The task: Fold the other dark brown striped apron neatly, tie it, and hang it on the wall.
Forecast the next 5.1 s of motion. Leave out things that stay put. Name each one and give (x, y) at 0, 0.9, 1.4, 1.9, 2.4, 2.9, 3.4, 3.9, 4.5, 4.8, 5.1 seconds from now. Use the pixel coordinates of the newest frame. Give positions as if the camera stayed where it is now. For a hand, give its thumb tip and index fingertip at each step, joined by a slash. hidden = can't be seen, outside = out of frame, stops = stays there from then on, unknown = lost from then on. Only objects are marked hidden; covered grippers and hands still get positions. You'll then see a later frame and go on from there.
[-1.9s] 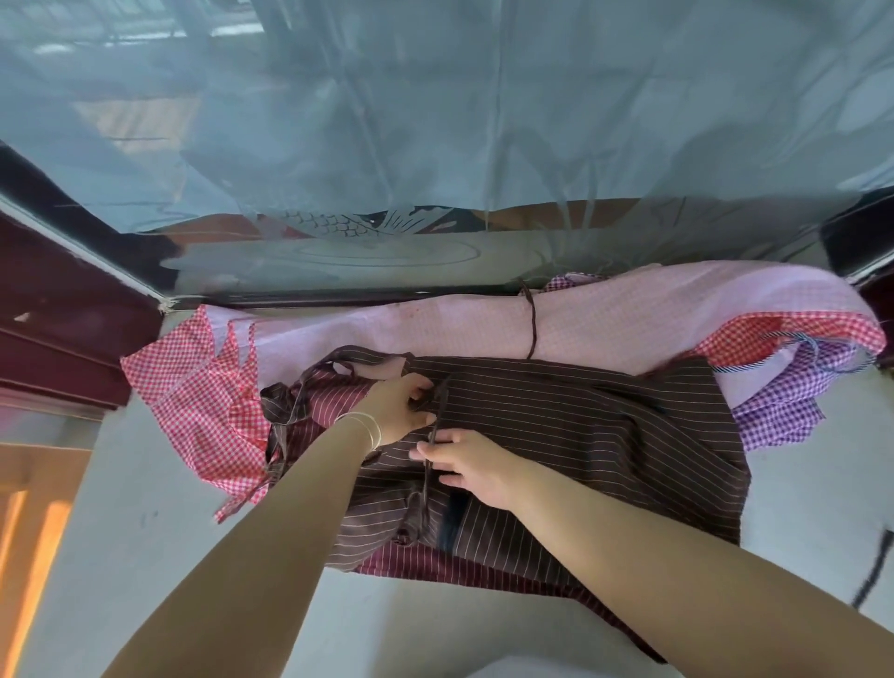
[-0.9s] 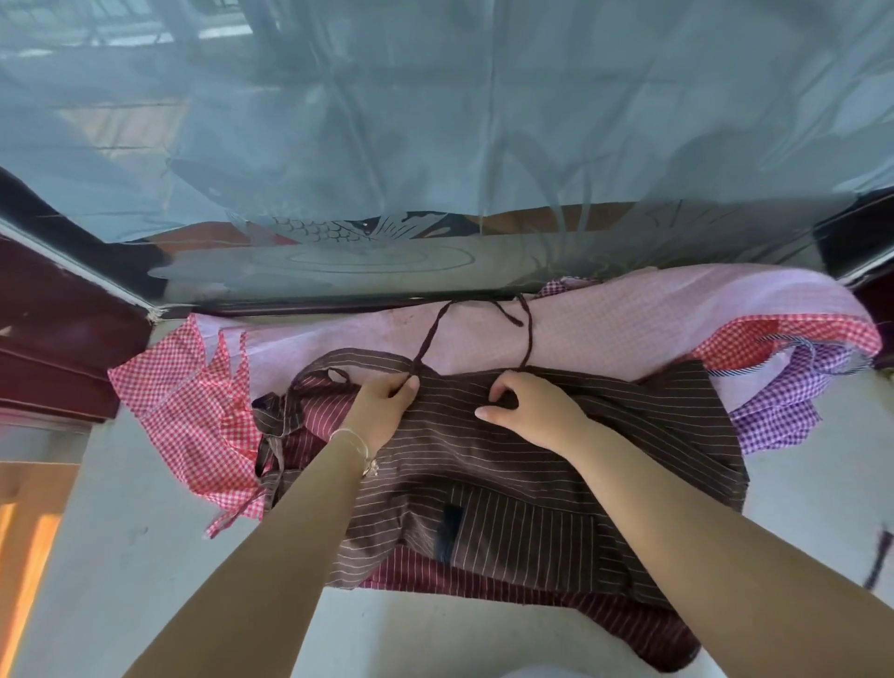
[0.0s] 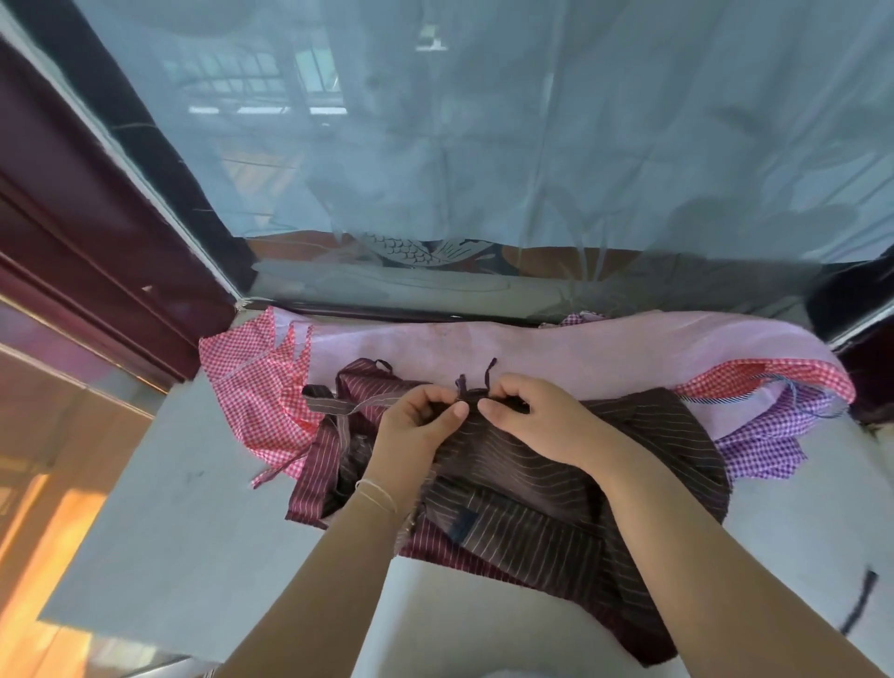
dark brown striped apron: (538, 489) (544, 561) (537, 592) (537, 590) (478, 514) (456, 464) (431, 508) (451, 418) (456, 364) (469, 350) (481, 361)
left hand: (466, 409)/(464, 403) (487, 457)/(483, 458) (495, 451)/(504, 446) (485, 386)/(509, 383) (363, 176)/(383, 181) (357, 49)/(389, 61) (481, 182)/(498, 209) (339, 80)/(360, 91) (228, 102)/(252, 110) (232, 156)/(252, 150) (239, 207)/(222, 191)
right hand: (476, 403)/(486, 418) (497, 437)/(498, 434) (501, 434)/(502, 432) (497, 415)/(521, 433) (500, 476)/(570, 484) (474, 430)/(486, 436) (437, 352)/(473, 352) (493, 406)/(519, 421) (647, 359)/(654, 374) (702, 329)/(707, 366) (705, 326)/(756, 374)

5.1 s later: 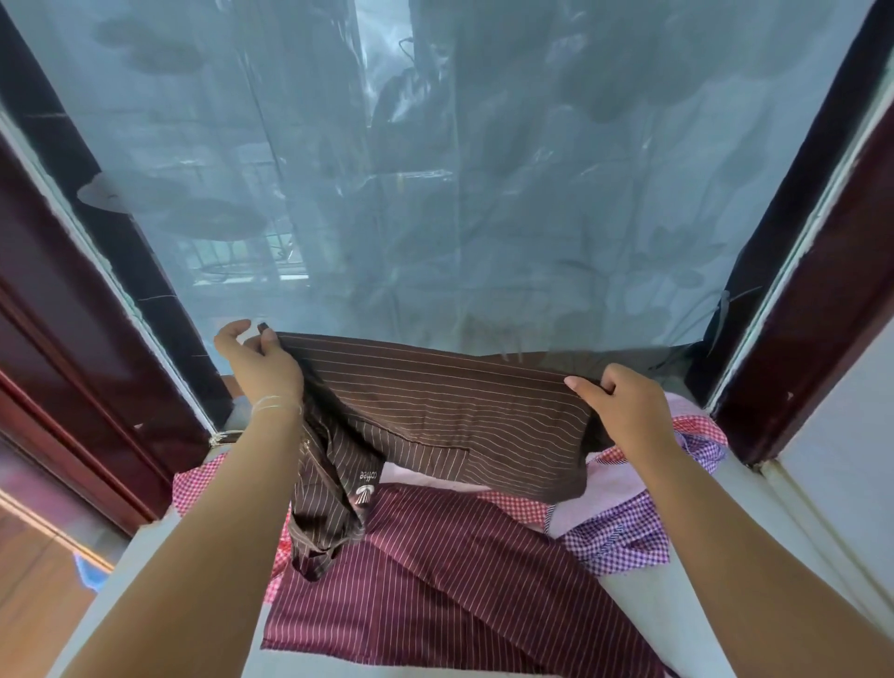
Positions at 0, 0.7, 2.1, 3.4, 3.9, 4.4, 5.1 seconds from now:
dark brown striped apron: (433, 419) (456, 478) (511, 579) (558, 569) (549, 575) (531, 572) (509, 584)
left hand: (264, 336)/(254, 327) (373, 359)/(351, 325) (408, 512)/(362, 542) outside/(511, 674) (423, 643)/(413, 650) (233, 621)/(226, 636) (385, 580)/(379, 573)
right hand: (570, 378)/(605, 403) (526, 404)/(540, 409) (607, 545)/(602, 556) (533, 613)/(526, 575) (481, 654)/(493, 600) (472, 642)/(496, 615) (466, 524)/(470, 506)

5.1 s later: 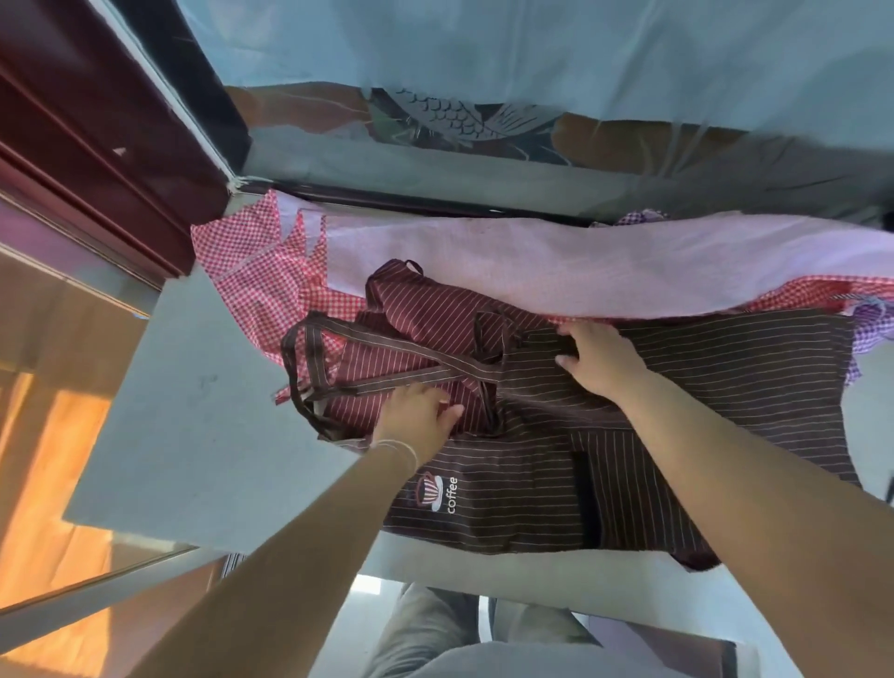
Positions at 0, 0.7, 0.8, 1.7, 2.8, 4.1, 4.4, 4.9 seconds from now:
dark brown striped apron: (601, 433) (615, 421) (615, 418) (613, 416) (647, 421) (604, 419) (607, 422) (600, 427)
left hand: (457, 403)/(447, 390) (536, 338)/(501, 326) (545, 324)/(507, 321) (549, 347)/(516, 333) (522, 318)/(492, 288) (411, 466)/(379, 473) (406, 469)/(388, 471) (318, 468)/(308, 485)
right hand: (556, 356)/(561, 334) (580, 335)/(592, 312) (578, 342)/(587, 312) (609, 351)/(625, 322) (810, 329)/(839, 287) (515, 482)/(518, 425) (513, 482)/(517, 423) (507, 491)/(511, 423)

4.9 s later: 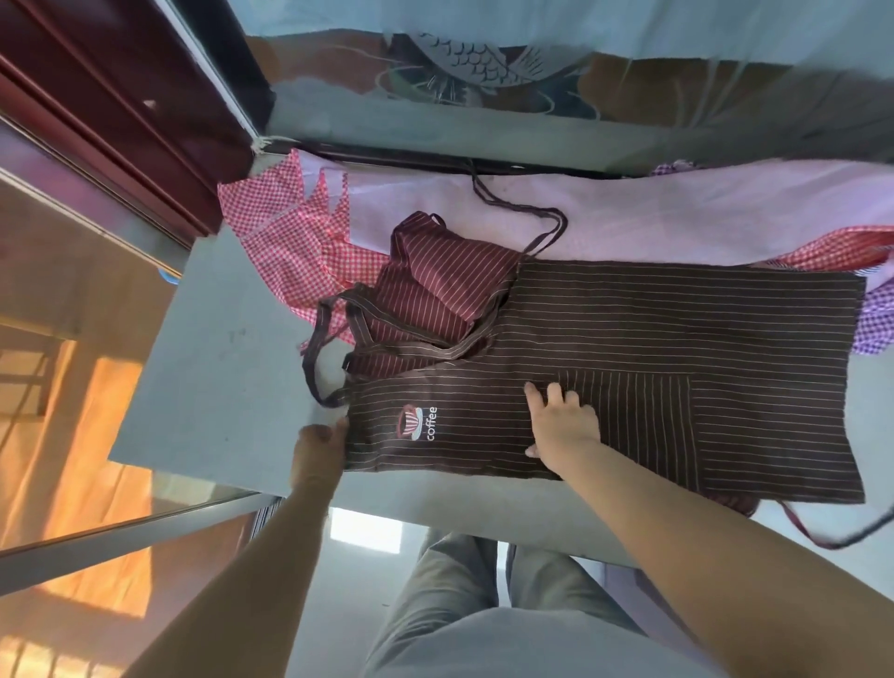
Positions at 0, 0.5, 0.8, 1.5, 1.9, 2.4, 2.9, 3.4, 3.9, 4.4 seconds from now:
dark brown striped apron: (622, 380) (631, 382) (676, 376) (669, 378) (676, 383) (677, 375) (710, 367) (689, 372) (683, 374) (693, 367)
left hand: (342, 416)/(333, 434) (382, 412)/(387, 400) (588, 405)/(580, 395) (509, 401)/(485, 411) (512, 410)/(503, 410) (479, 387)/(473, 373) (641, 289)/(638, 256) (557, 338)/(555, 284) (535, 315)/(534, 274) (555, 342)/(547, 303)
right hand: (526, 443)/(531, 377) (495, 452)/(489, 419) (625, 362)/(594, 368) (668, 420)/(664, 416) (669, 442)/(679, 439) (560, 422)/(552, 380) (713, 315)/(705, 310) (785, 297)/(782, 292) (802, 289)/(795, 280) (612, 362)/(624, 325)

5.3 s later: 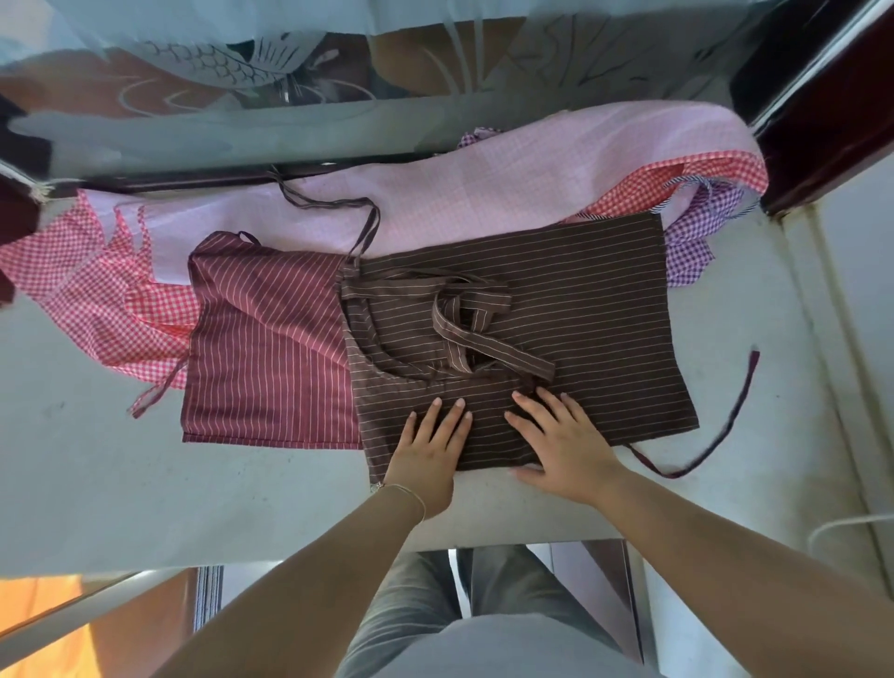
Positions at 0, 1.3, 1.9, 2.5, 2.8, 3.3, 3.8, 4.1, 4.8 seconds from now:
dark brown striped apron: (514, 350) (511, 351) (521, 356) (515, 349) (512, 355) (519, 345) (521, 350) (522, 343) (527, 387)
left hand: (447, 467)/(466, 410) (461, 425)/(452, 375) (418, 311)/(428, 266) (378, 269)/(363, 242) (390, 291)/(382, 263) (443, 351)/(427, 308) (464, 462)/(476, 422) (435, 432)/(444, 411) (424, 335)/(428, 311)
right hand: (504, 458)/(510, 413) (622, 307)/(617, 311) (614, 306)/(614, 310) (612, 279)/(625, 242) (587, 319)/(594, 282) (579, 330)/(584, 312) (517, 452)/(501, 412) (548, 406)/(528, 400) (569, 340)/(565, 341)

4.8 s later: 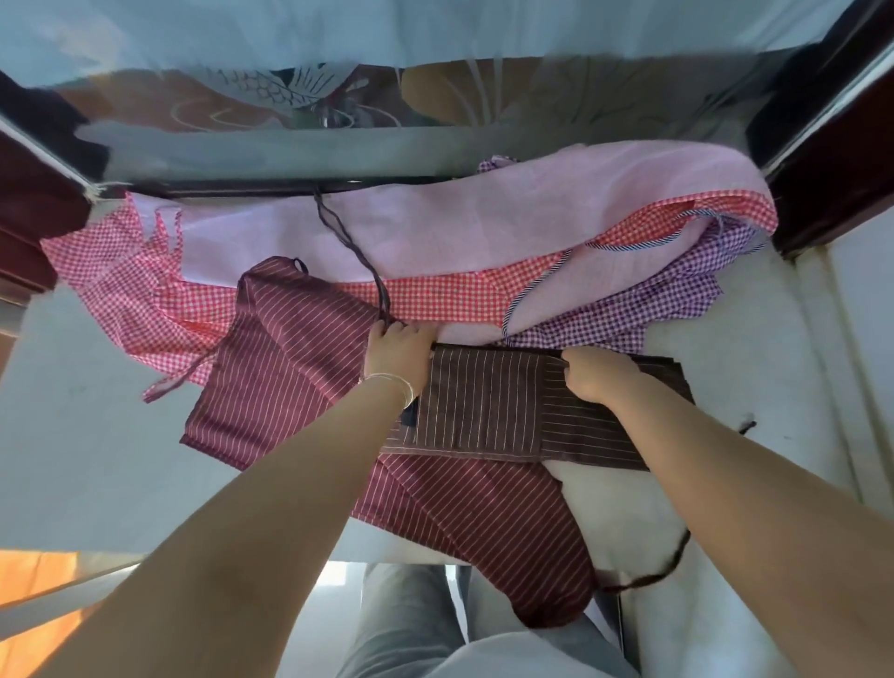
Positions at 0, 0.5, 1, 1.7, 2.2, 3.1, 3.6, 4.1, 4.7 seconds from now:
dark brown striped apron: (524, 405) (525, 400) (535, 400) (533, 401) (526, 402) (473, 392) (455, 398) (452, 395) (449, 392)
left hand: (426, 346)/(433, 323) (491, 418)/(488, 380) (494, 419)/(475, 365) (487, 407)/(477, 366) (497, 424)/(492, 364) (437, 360)/(463, 380) (407, 382)/(406, 391) (414, 386)/(406, 366) (446, 443)/(459, 390)
right hand: (569, 362)/(566, 363) (560, 356)/(572, 365) (624, 364)/(638, 356) (597, 417)/(612, 384) (646, 407)/(702, 404) (433, 412)/(450, 359) (477, 404)/(472, 370) (463, 459)/(467, 388) (514, 438)/(487, 399)

